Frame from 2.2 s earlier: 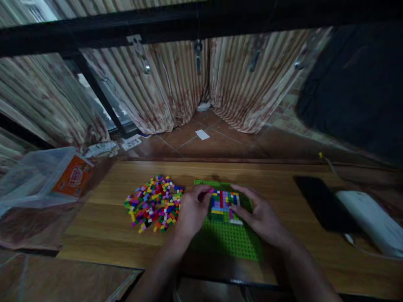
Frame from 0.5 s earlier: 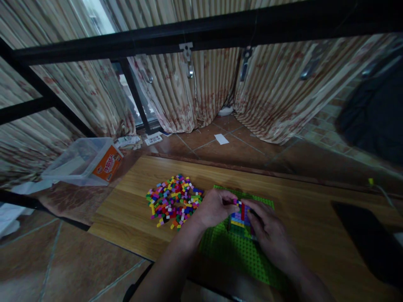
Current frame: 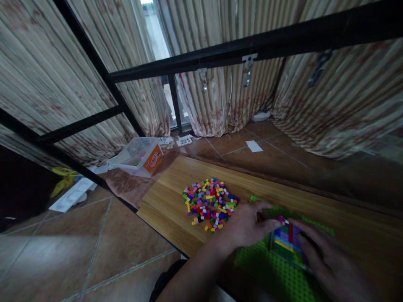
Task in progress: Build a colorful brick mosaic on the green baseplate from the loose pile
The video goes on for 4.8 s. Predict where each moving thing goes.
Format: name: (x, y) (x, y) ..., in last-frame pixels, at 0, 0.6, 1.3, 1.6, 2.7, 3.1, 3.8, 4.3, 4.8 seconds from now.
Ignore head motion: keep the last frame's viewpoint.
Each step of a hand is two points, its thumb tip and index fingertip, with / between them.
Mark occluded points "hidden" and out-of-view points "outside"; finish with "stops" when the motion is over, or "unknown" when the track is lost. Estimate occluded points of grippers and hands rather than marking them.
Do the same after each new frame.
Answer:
small green brick: hidden hidden (234, 197) (270, 222) (283, 215) (284, 216) stops
left hand: (280, 225)/(274, 210) (216, 200)/(216, 198) (237, 201)/(238, 198) (275, 226)/(271, 226) (275, 217)/(279, 205) (277, 222)/(282, 207) (255, 209)/(258, 200) (201, 196)/(204, 191) (215, 190)/(217, 192)
right hand: (297, 239)/(288, 224) (298, 238)/(288, 225) (297, 235)/(287, 221) (302, 235)/(294, 222) (290, 220)/(280, 214) (289, 219)/(279, 216) (287, 224)/(282, 217) (287, 225)/(282, 220) (293, 224)/(287, 216)

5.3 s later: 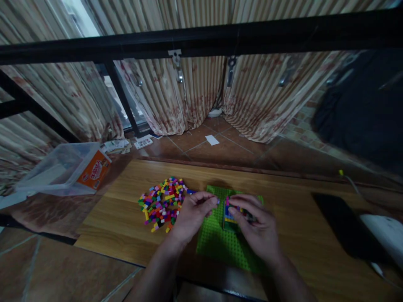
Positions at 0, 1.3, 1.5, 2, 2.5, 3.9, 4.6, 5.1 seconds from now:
light blue brick: hidden hidden hidden hidden hidden hidden (223, 203) (244, 196)
left hand: (219, 200)/(219, 204) (226, 208)/(229, 198) (227, 208)/(231, 199) (227, 212)/(232, 200) (228, 216)/(234, 209) (168, 192)/(169, 194) (223, 206)/(222, 191) (222, 198)/(223, 189)
right hand: (232, 210)/(227, 205) (236, 202)/(234, 203) (235, 201)/(235, 202) (231, 201)/(232, 199) (231, 203)/(233, 202) (245, 197)/(245, 194) (230, 209)/(223, 200) (247, 201)/(242, 197)

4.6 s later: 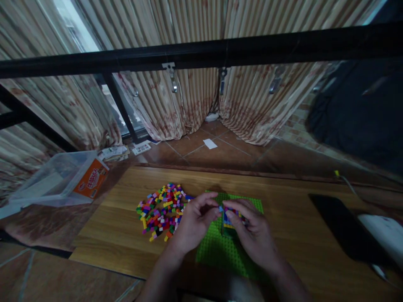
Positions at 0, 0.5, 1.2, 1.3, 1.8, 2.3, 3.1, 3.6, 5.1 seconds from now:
light blue brick: (221, 209) (241, 201) (235, 207) (234, 207) (234, 207) (234, 206) (236, 209) hidden hidden
left hand: (222, 212)/(220, 197) (220, 203)/(221, 194) (225, 215)/(228, 198) (225, 215)/(228, 198) (223, 214)/(228, 198) (224, 218)/(230, 200) (237, 229)/(233, 209) (183, 211)/(192, 206) (230, 210)/(229, 218)
right hand: (229, 214)/(221, 205) (245, 206)/(240, 202) (235, 211)/(232, 205) (236, 210)/(233, 206) (236, 211)/(233, 205) (234, 208)/(232, 205) (244, 201)/(240, 198) (245, 200)/(240, 200) (229, 221)/(226, 212)

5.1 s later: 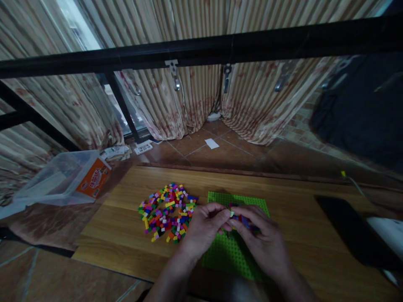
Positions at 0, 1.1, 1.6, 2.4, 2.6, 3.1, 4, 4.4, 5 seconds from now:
mint green brick: (232, 213) (243, 206) (242, 207) (242, 207) (241, 207) hidden hidden hidden hidden
left hand: (234, 211)/(232, 219) (232, 216)/(232, 206) (232, 219)/(234, 206) (233, 221)/(233, 208) (232, 221)/(234, 209) (230, 220)/(230, 207) (188, 200)/(191, 202) (187, 196)/(190, 195) (238, 214)/(244, 215)
right hand: (232, 222)/(230, 213) (245, 208)/(241, 204) (244, 210)/(239, 206) (239, 212)/(238, 206) (239, 212)/(238, 206) (236, 211)/(237, 207) (240, 207)/(239, 206) (252, 197)/(247, 198) (242, 216)/(238, 210)

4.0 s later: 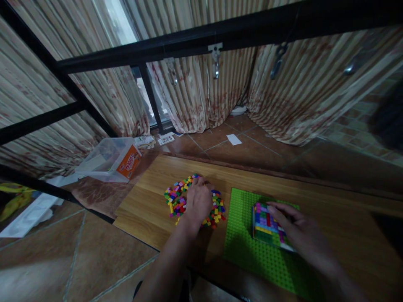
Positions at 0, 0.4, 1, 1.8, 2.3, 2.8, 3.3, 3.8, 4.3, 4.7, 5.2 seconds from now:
small purple brick: hidden hidden (271, 212) (265, 210) (264, 209) hidden hidden hidden hidden hidden hidden
small orange brick: hidden hidden hidden hidden hidden hidden hidden hidden hidden (209, 196) (255, 210)
left hand: (211, 193)/(214, 194) (211, 188)/(214, 188) (268, 215)/(276, 216) (253, 207)/(258, 203) (258, 210)/(261, 207) (258, 213)/(261, 210) (245, 206)/(250, 204) (197, 206)/(199, 209) (201, 205)/(206, 204) (211, 200)/(210, 201) (260, 213)/(256, 213)
right hand: (270, 208)/(266, 207) (287, 199)/(278, 200) (274, 217)/(268, 210) (269, 212)/(265, 212) (267, 210)/(269, 208) (264, 209)/(267, 209) (274, 206)/(269, 205) (281, 208)/(277, 205) (276, 208)/(274, 206) (284, 207)/(282, 203) (256, 217)/(253, 213)

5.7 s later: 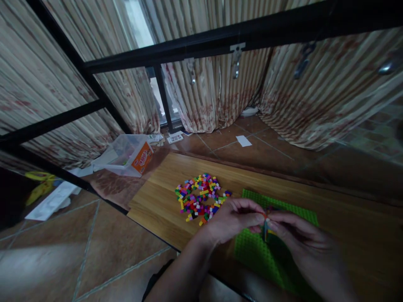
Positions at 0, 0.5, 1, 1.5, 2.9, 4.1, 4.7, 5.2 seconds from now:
left hand: (270, 220)/(265, 220) (203, 202)/(206, 203) (194, 198)/(200, 195) (202, 187)/(205, 194) (175, 182)/(180, 183) (198, 184)/(194, 194) (195, 185)/(191, 195) (199, 185)/(197, 194)
right hand: (270, 224)/(267, 220) (211, 200)/(207, 204) (207, 190)/(200, 190) (202, 190)/(202, 191) (203, 179)/(201, 180) (193, 186)/(198, 188) (205, 191)/(201, 192) (195, 182)/(197, 187)

